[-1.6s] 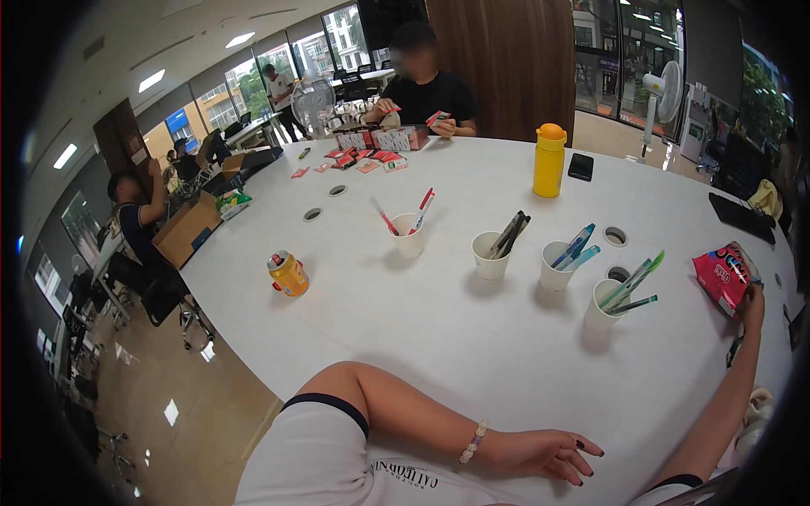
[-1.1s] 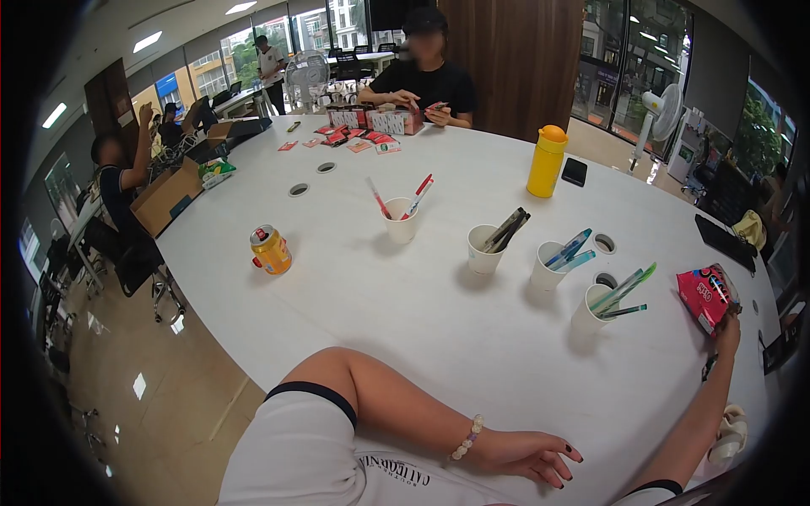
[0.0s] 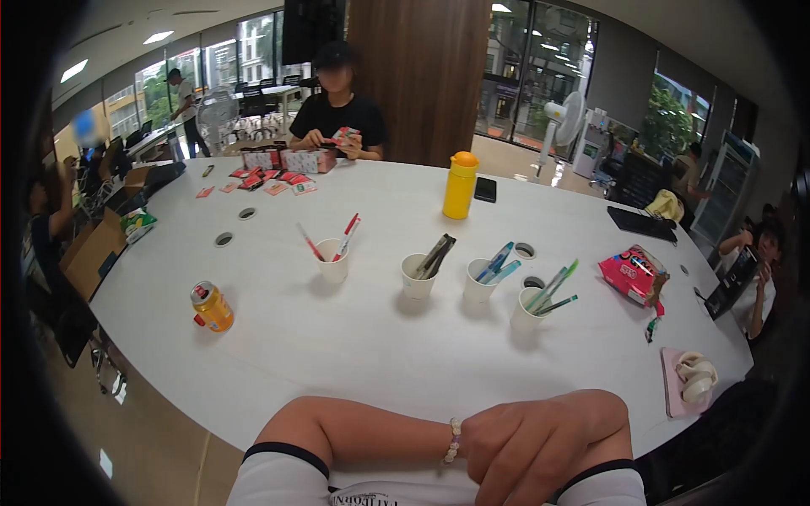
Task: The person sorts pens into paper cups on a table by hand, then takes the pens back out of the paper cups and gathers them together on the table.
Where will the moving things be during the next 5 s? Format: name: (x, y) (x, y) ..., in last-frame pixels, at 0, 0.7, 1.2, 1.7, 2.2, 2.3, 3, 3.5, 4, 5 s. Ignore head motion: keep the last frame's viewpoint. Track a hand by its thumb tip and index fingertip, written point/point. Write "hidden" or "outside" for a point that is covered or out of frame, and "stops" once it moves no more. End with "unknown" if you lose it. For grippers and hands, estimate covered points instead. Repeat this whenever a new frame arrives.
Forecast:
bunch of red pens: (333, 243) (333, 243) (333, 243) (346, 231) (327, 208) (327, 195) (460, 385) stops
bunch of black pens: (434, 257) (434, 257) (434, 257) (434, 257) (434, 257) (434, 257) (434, 257) (436, 243) (471, 341) (479, 380)
bunch of blue pens: (497, 264) (497, 264) (497, 264) (497, 264) (497, 264) (497, 264) (497, 264) (497, 264) (497, 264) (496, 241)
left hand: (534, 449)/(548, 426) (521, 386)/(533, 321) (452, 283)/(443, 231) (358, 249)/(312, 212) (335, 222)/(332, 218) (341, 209)/(341, 198) (467, 352)/(452, 295) (438, 254)/(428, 259) (454, 353)/(464, 325) (507, 252)/(495, 251)
right hand: outside/(518, 498) (541, 421)/(568, 383) (515, 354)/(450, 352) (425, 424)/(396, 392) unknown

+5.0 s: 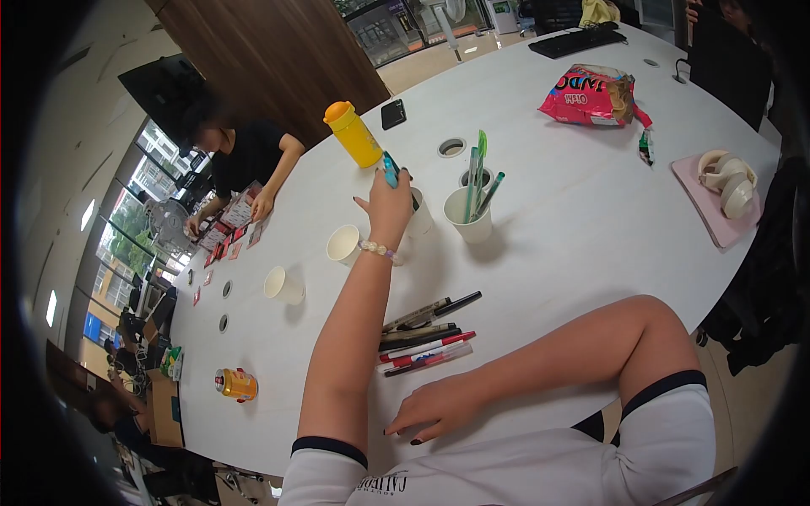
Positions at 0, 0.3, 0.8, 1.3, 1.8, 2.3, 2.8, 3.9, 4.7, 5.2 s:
bunch of red pens: (428, 353) (428, 353) (428, 353) (428, 353) (428, 353) (432, 394) hidden hidden hidden hidden
bunch of blue pens: (391, 171) (399, 229) (427, 308) (421, 312) (381, 330) hidden hidden hidden hidden hidden
bunch of green pens: (478, 181) (478, 181) (478, 181) (474, 171) (389, 257) (400, 366) hidden hidden hidden hidden
pile of mixed-color pens: hidden hidden hidden hidden hidden (415, 370) (400, 350) (398, 360) (404, 365) (423, 355)
left hand: (406, 174)/(401, 178) (405, 231)/(391, 194) (447, 333)/(427, 288) (451, 332)/(427, 288) (389, 337)/(345, 291) (416, 405)/(377, 340) (401, 381)/(363, 327) (407, 383)/(378, 338) (407, 383)/(369, 334) (432, 406)/(410, 351)
right hand: (420, 442)/(389, 433) (412, 433)/(388, 429) (464, 248)/(485, 221) (463, 164)/(456, 174) (390, 271)/(382, 256) (424, 395)/(390, 332) (414, 369)/(384, 335) (412, 386)/(380, 344) (437, 392)/(391, 340) (505, 374)/(456, 325)

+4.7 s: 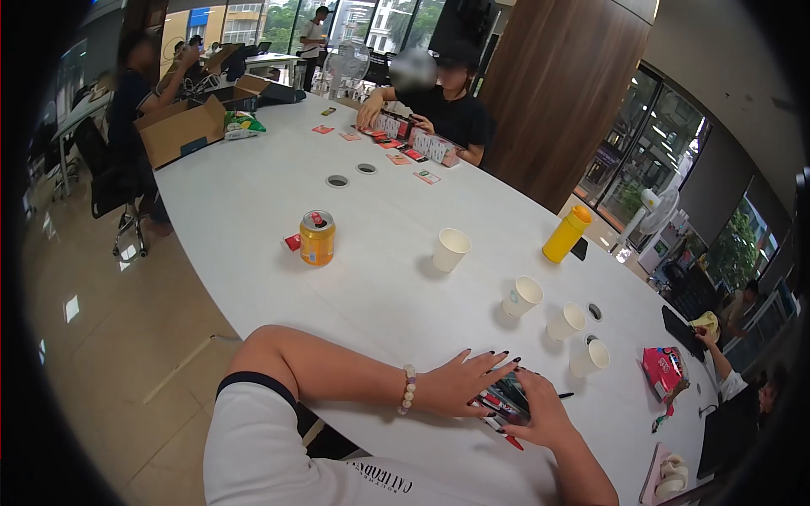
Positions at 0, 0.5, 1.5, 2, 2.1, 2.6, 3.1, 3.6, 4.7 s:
pile of mixed-color pens: (505, 401) (506, 405) (507, 403) (508, 401) (508, 401) (509, 411) (512, 402) (512, 401) (520, 411)
left hand: (484, 412)/(510, 362) (478, 440)/(518, 397) (482, 436)/(514, 401) (483, 425)/(514, 378) (483, 423)/(514, 375) (482, 424)/(514, 388) (491, 402)/(511, 372) (468, 435)/(506, 376) (482, 431)/(529, 380)
right hand: (498, 434)/(517, 380) (524, 458)/(536, 407) (531, 429)/(544, 393) (511, 453)/(527, 407) (511, 450)/(530, 403) (512, 445)/(534, 392) (530, 415)/(538, 394) (529, 430)/(552, 386) (526, 424)/(538, 385)

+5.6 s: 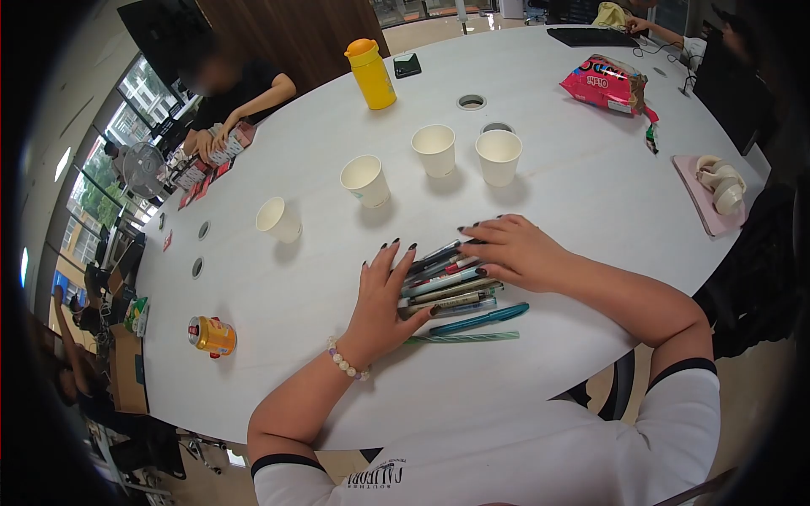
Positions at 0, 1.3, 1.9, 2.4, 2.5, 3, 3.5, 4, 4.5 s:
pile of mixed-color pens: (453, 288) (454, 282) (444, 281) (445, 294) (453, 294) (458, 292) (454, 271) (446, 279) (441, 279)
left hand: (426, 308)/(415, 254) (426, 317)/(426, 259) (431, 321)/(418, 264) (429, 315)/(419, 243) (434, 328)/(428, 250) (430, 327)/(442, 271) (433, 316)/(425, 252) (442, 328)/(414, 267) (427, 309)/(401, 256)
right hand: (487, 269)/(467, 245) (491, 283)/(469, 251) (476, 290)/(459, 252) (491, 328)/(458, 266) (496, 323)/(461, 265) (490, 296)/(465, 269) (483, 260)/(465, 233) (485, 294)/(463, 254) (481, 304)/(465, 253)

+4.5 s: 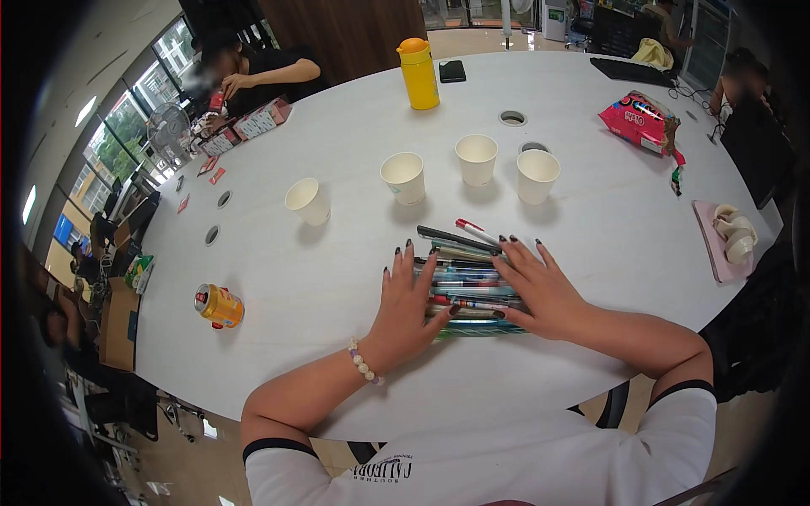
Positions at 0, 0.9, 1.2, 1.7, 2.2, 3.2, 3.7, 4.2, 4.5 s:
left hand: (449, 312)/(432, 256) (471, 335)/(459, 276) (417, 257)/(397, 225) (407, 252)/(404, 224) (408, 260)/(411, 235) (420, 256)/(423, 235) (477, 342)/(468, 285) (464, 331)/(450, 282) (468, 330)/(454, 280)
right hand: (501, 314)/(494, 263) (481, 275)/(451, 240) (531, 238)/(516, 215) (535, 226)/(518, 211) (527, 227)/(513, 209) (516, 235)/(500, 210) (492, 302)/(480, 258) (514, 285)/(503, 251) (520, 269)/(507, 232)

